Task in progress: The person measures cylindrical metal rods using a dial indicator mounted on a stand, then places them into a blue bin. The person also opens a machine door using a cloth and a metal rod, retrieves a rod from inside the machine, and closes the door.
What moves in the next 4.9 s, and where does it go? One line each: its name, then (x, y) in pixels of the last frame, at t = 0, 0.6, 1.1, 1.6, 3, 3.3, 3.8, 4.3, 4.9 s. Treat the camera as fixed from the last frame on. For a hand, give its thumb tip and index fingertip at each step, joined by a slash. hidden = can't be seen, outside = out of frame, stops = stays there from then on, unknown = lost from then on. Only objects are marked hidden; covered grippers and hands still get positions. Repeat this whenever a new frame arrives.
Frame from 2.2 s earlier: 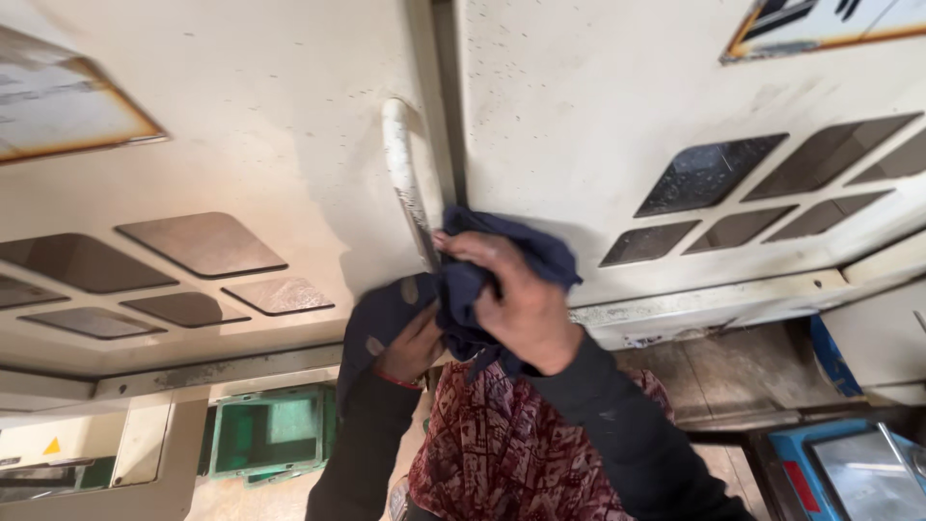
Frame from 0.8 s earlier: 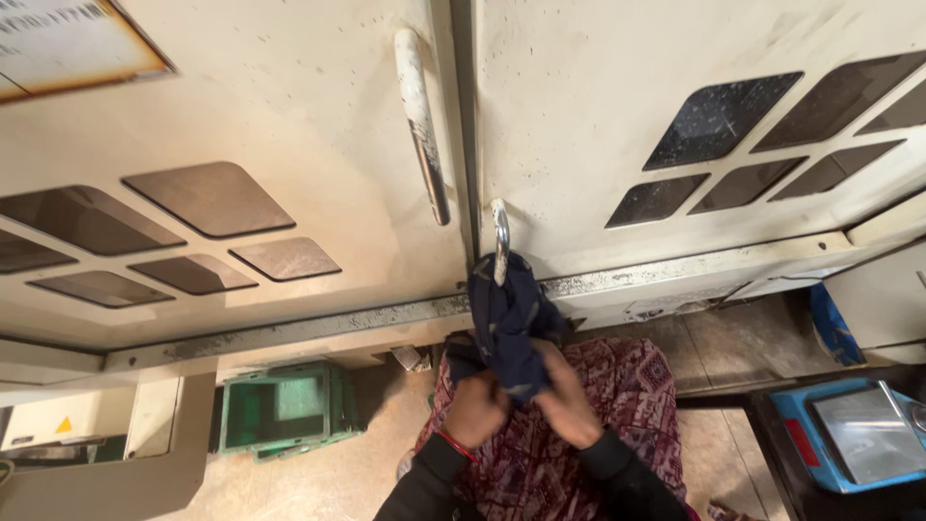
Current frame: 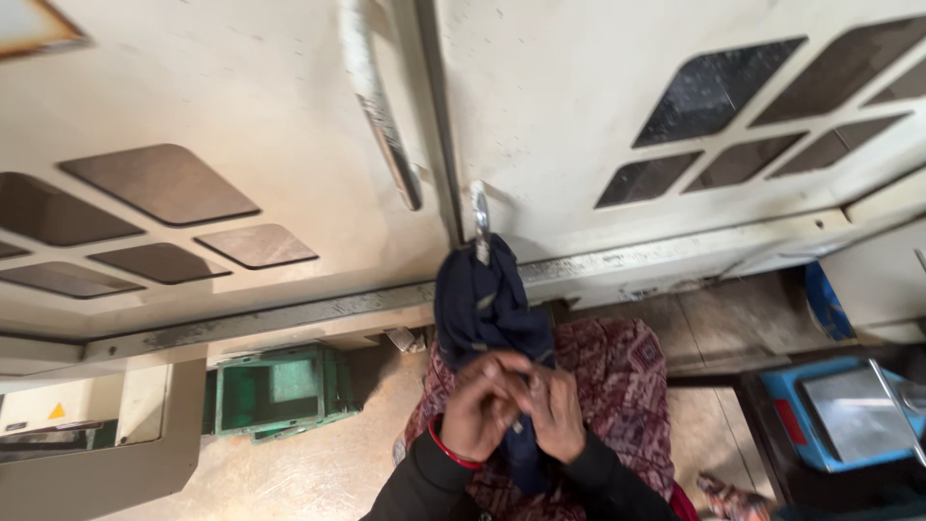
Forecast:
dark blue cloth: (489, 311) (506, 332) (521, 307) (495, 328) (379, 286) (379, 286) hidden hidden hidden
left hand: (489, 363)/(521, 366) (409, 325)/(415, 304) (525, 413)/(521, 375) (511, 378)/(507, 352) (429, 132)/(448, 104) (430, 143)/(445, 114) (407, 149)/(427, 123) (418, 141)/(434, 142) (419, 145)/(433, 140)
right hand: (532, 379)/(534, 396) (514, 413)/(527, 410) (536, 350)/(549, 301) (525, 385)/(502, 381) (444, 216)/(448, 213) (453, 223)/(452, 220) (450, 227)/(449, 228) (456, 194)/(447, 192) (302, 190)/(297, 189)

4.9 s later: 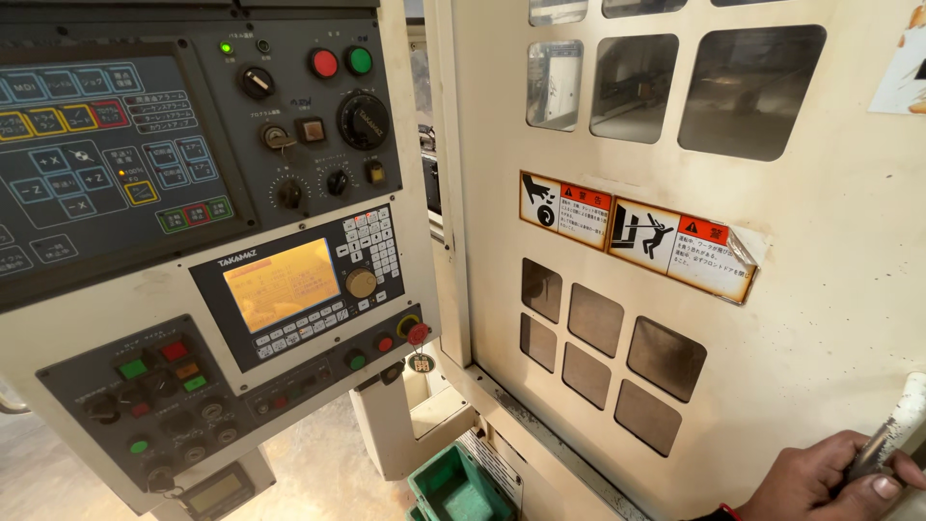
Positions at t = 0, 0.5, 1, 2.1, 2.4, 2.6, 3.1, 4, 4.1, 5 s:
left hand: (886, 480)/(894, 487) (890, 490)/(886, 479) (892, 490)/(917, 487) (909, 508)/(917, 502) (905, 503)/(925, 485) (913, 504)/outside (916, 506)/outside (912, 504)/outside (911, 501)/(925, 477) (901, 501)/(902, 477)
right hand: (736, 415)/(726, 410) (759, 400)/(751, 393) (819, 449)/(808, 436) (853, 505)/(845, 483) outside/(863, 518) outside outside outside outside outside

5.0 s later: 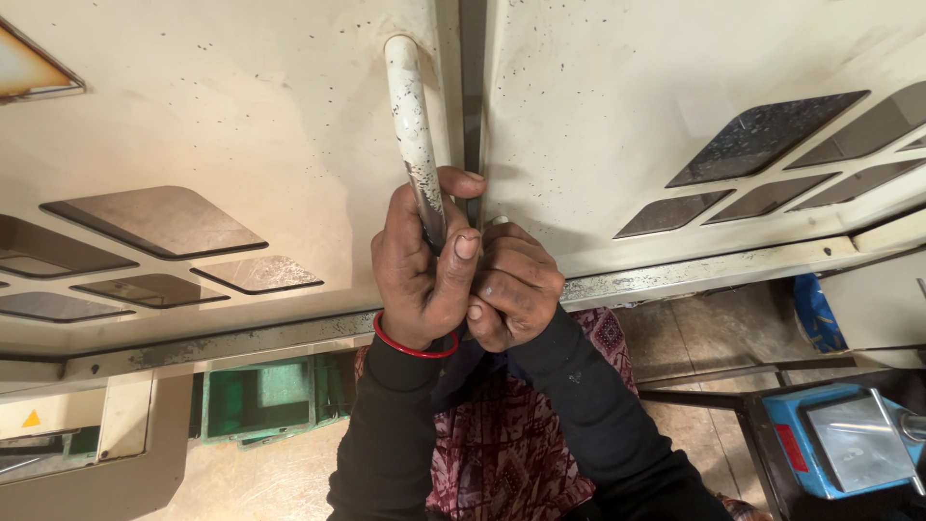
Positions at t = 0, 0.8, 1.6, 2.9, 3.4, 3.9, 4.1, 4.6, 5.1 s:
left hand: (469, 226)/(458, 190) (464, 228)/(454, 193) (460, 228)/(452, 187) (457, 230)/(447, 193) (455, 228)/(442, 192) stops

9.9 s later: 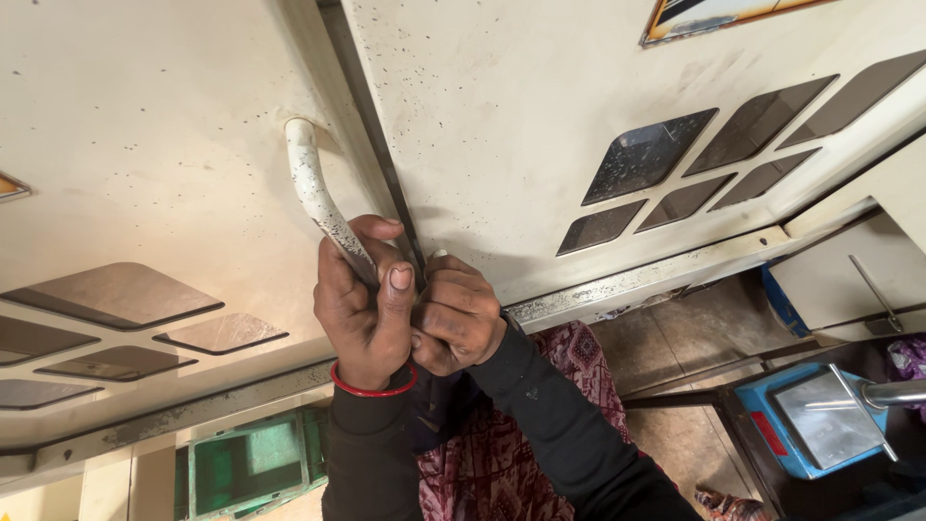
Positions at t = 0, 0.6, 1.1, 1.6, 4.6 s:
left hand: (402, 260)/(387, 229) (404, 259)/(388, 226) (402, 261)/(385, 231) (399, 259)/(381, 229) (336, 250)/(293, 241)
right hand: (406, 331)/(410, 319) (409, 328)/(414, 318) (407, 330)/(413, 320) (415, 333)/(416, 327) outside/(869, 513)

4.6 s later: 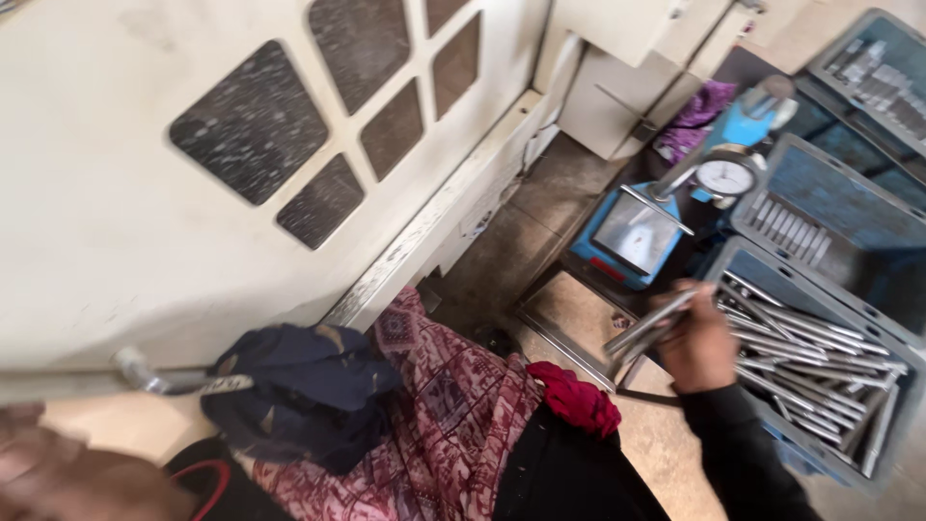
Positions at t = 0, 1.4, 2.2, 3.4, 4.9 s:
stepped metal rod: (647, 324) (386, 465) (343, 490) (306, 511) outside
stepped metal rod: (654, 336) (426, 438) (347, 482) (368, 500) (202, 376)
left hand: outside (388, 464)/(386, 435) (312, 488)/(313, 463) (316, 509)/(315, 478) outside/(89, 416)
right hand: (711, 281)/(685, 292) (412, 421)/(391, 393) (370, 504)/(333, 476) outside/(345, 480) (154, 396)/(133, 381)

